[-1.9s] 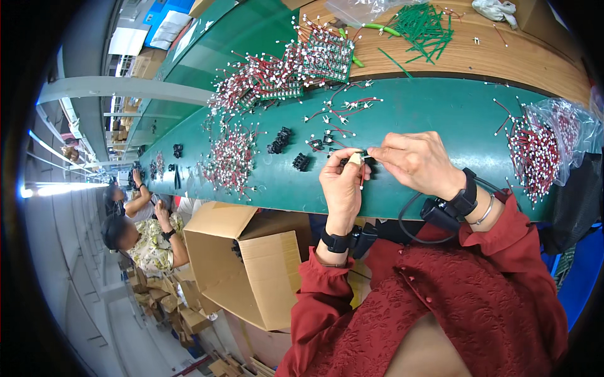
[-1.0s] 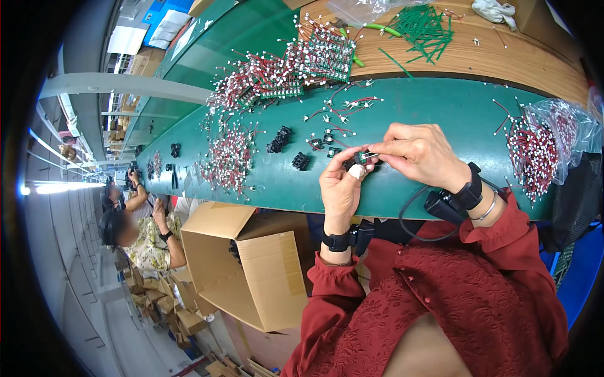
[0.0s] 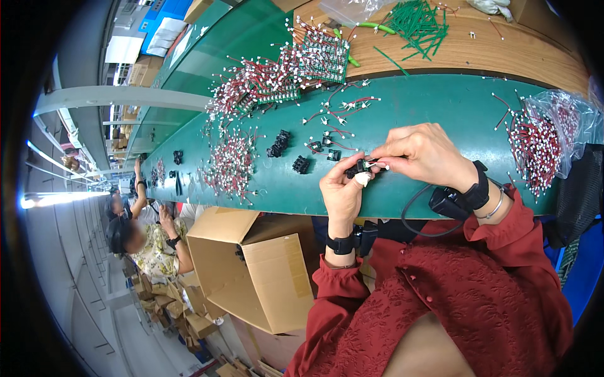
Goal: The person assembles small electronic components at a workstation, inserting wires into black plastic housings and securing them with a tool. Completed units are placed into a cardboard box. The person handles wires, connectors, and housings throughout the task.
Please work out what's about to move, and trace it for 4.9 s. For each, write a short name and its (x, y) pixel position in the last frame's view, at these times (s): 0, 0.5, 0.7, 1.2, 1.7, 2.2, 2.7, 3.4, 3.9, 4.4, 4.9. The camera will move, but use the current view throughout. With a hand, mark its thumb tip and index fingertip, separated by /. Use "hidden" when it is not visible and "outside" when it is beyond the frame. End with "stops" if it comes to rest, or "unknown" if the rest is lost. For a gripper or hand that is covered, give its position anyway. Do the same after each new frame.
metal tweezers: (377, 161) (385, 168) (388, 171) (402, 127) (397, 128) (368, 116) (349, 114) (409, 146) (424, 116) (420, 139) (425, 133)
black housing with red wire: (364, 167) (372, 173) (375, 175) (358, 164) (350, 153) stops
black plastic housing: hidden hidden hidden hidden (322, 172) (382, 175) (373, 176) (379, 168) (384, 161) (389, 162) (393, 159)
small circuit board with red wire: hidden hidden hidden hidden hidden hidden (354, 103) (388, 158) (401, 143) (400, 142) (405, 147)
left hand: (368, 174)/(358, 152) (378, 182)/(371, 164) (380, 182)/(373, 165) (358, 172)/(350, 150) (336, 163)/(322, 144) (397, 170)/(399, 164) (384, 171)/(386, 163) (361, 157)/(365, 154) (374, 146)/(382, 146) (376, 153)/(388, 140) (394, 166)/(389, 140)
right hand: (385, 164)/(377, 158) (393, 170)/(389, 172) (393, 171)/(393, 172) (390, 137)/(383, 130) (389, 135)/(387, 128) (364, 127)/(368, 117) (352, 123)/(361, 122) (404, 153)/(410, 161) (414, 134)/(408, 132) (406, 145)/(402, 137) (411, 142)/(407, 140)

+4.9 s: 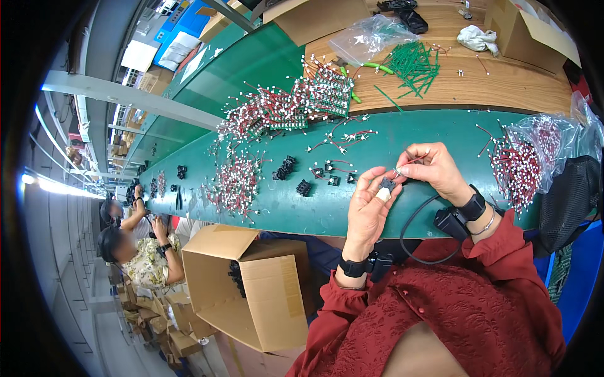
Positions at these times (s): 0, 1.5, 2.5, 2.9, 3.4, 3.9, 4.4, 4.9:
metal tweezers: (415, 161) (410, 170) (406, 171) (406, 158) (394, 187) (381, 181) (380, 181) (380, 187)
black plastic housing: (387, 185) (385, 183) (384, 183) (388, 174) (378, 178) (368, 182) (376, 185) (375, 196)
small circuit board with red wire: (397, 173) (393, 178) (387, 182) (390, 176) (381, 186) (373, 189) (380, 189) hidden
black plastic housing: hidden hidden hidden (381, 188) (373, 189) (366, 191) (358, 193) hidden
left hand: (387, 191)/(383, 168) (376, 188)/(383, 172) (376, 187)/(382, 174) (370, 184)/(380, 174) (371, 181)/(370, 174) (360, 186)/(359, 178) (368, 190)/(366, 179) (367, 194)/(363, 186)
right hand: (403, 169)/(399, 167) (396, 181)/(394, 173) (392, 179)/(391, 179) (394, 167)/(390, 169) (391, 189)/(386, 183) (390, 186)/(383, 176) (390, 187)/(384, 173) (392, 188)/(384, 182)

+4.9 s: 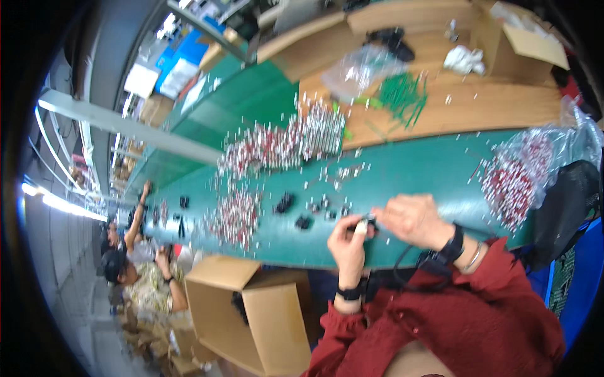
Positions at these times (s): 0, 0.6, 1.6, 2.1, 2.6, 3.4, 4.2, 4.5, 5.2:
metal tweezers: (374, 219) (377, 216) (376, 215) (376, 216) (376, 217) (375, 215) (379, 215) (383, 211) (376, 217)
black plastic housing: (370, 227) (371, 219) (371, 219) (372, 219) (372, 220) (370, 218) (374, 220) (359, 219) (371, 220)
right hand: (385, 220)/(377, 215) (382, 219)/(381, 210) (388, 219)/(382, 210) (390, 219)/(383, 211) (388, 221)/(382, 213) (388, 219)/(381, 209) (386, 218)/(384, 214) (391, 215)/(388, 208) (387, 221)/(383, 213)

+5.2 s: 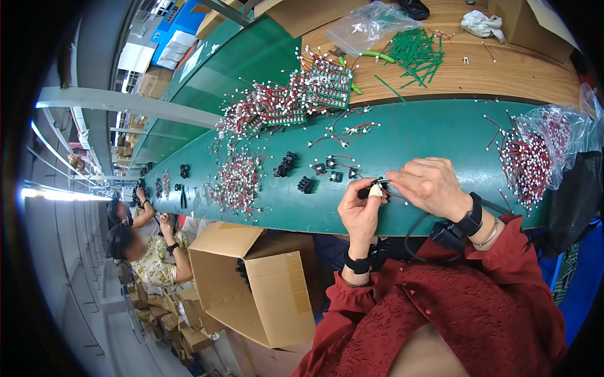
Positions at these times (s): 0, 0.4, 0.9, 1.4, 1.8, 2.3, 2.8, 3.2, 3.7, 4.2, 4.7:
metal tweezers: (386, 181) (387, 180) (388, 182) (398, 188) (395, 174) (387, 181) (387, 185) (387, 187) (389, 189) (405, 168) (406, 169)
black plastic housing: (380, 184) (382, 184) (386, 185) (388, 192) (374, 187) (380, 182) (379, 187) (377, 189) (382, 192) (367, 191) (368, 192)
small circuit board with red wire: (386, 189) (387, 190) (390, 188) (394, 197) (379, 195) (384, 185) (383, 189) (381, 190) (385, 192) (367, 193) (368, 198)
black plastic housing: (363, 193) (365, 193) (369, 193) (374, 201) (358, 193) hidden hidden hidden hidden hidden hidden
left hand: (377, 191)/(373, 179) (379, 192)/(375, 180) (384, 196)/(378, 182) (388, 201)/(381, 190) (369, 190)/(366, 183) (372, 188)/(374, 173) (366, 191)/(373, 179) (365, 195)/(372, 180) (372, 194)/(376, 182) (355, 196)/(361, 180) (356, 195)/(360, 185)
right hand: (398, 186)/(394, 177) (399, 185)/(395, 177) (400, 186)/(396, 179) (402, 189)/(401, 188) (404, 179)/(401, 170) (401, 188)/(392, 176) (397, 190)/(394, 182) (397, 192)/(393, 185) (402, 194)/(396, 189) (400, 175)/(394, 166) (399, 176)/(393, 167)

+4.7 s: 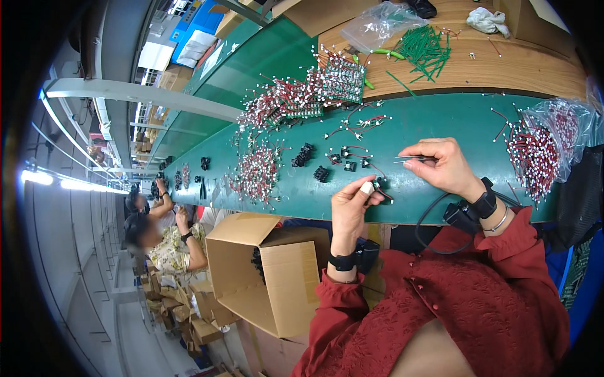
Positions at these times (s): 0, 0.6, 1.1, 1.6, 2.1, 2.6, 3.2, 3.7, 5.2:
metal tweezers: (415, 158) (415, 155) (416, 153) (380, 121) (387, 119) (418, 124) (426, 148) (427, 160) (426, 161)
black plastic housing: (380, 183) (369, 173) (357, 164) stops
small circuit board with red wire: (381, 188) hidden hidden (357, 170) stops
black plastic housing: hidden (347, 188) (373, 184) (389, 178) (392, 179) (395, 171) (406, 170) (405, 170) (400, 174)
small circuit board with red wire: hidden hidden hidden hidden (383, 105) (412, 142) (408, 159) (410, 164) (405, 169)
left hand: (369, 185)/(373, 176) (328, 180)/(338, 161) (378, 188)/(370, 158) (396, 184)/(380, 165) (398, 184)/(385, 167) (393, 176)/(391, 164) (408, 179)/(395, 156) (408, 182)/(394, 158) (403, 186)/(391, 165)
right hand: (409, 165)/(404, 156) (409, 161)/(405, 152) (409, 159)/(406, 148) (385, 127)/(380, 118) (397, 122)/(391, 111) (415, 136)/(411, 137) (414, 157)/(411, 154) (413, 168)/(412, 162) (411, 170)/(411, 167)

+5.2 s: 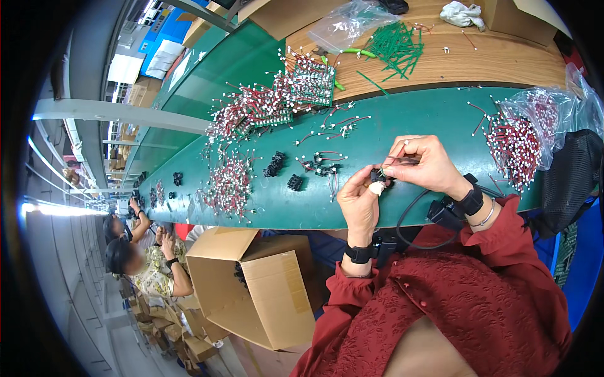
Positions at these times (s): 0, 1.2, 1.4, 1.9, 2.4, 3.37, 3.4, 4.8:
metal tweezers: (404, 161) (399, 164) (399, 160) (382, 161) (378, 166) stops
black plastic housing: (377, 176) (377, 173) (373, 169) (370, 166) (373, 170) stops
left hand: (381, 188)/(367, 167) (379, 184)/(365, 165) (373, 179)/(361, 158) (368, 176)/(358, 156) (369, 175)/(363, 163) (373, 177)/(367, 166) stops
right hand: (389, 172)/(388, 169) (382, 176)/(382, 170) (387, 175)/(378, 159) (389, 166)/(382, 157) (391, 169)/(382, 160) (397, 171)/(385, 160) (396, 171)/(385, 160) (395, 169)/(390, 161)

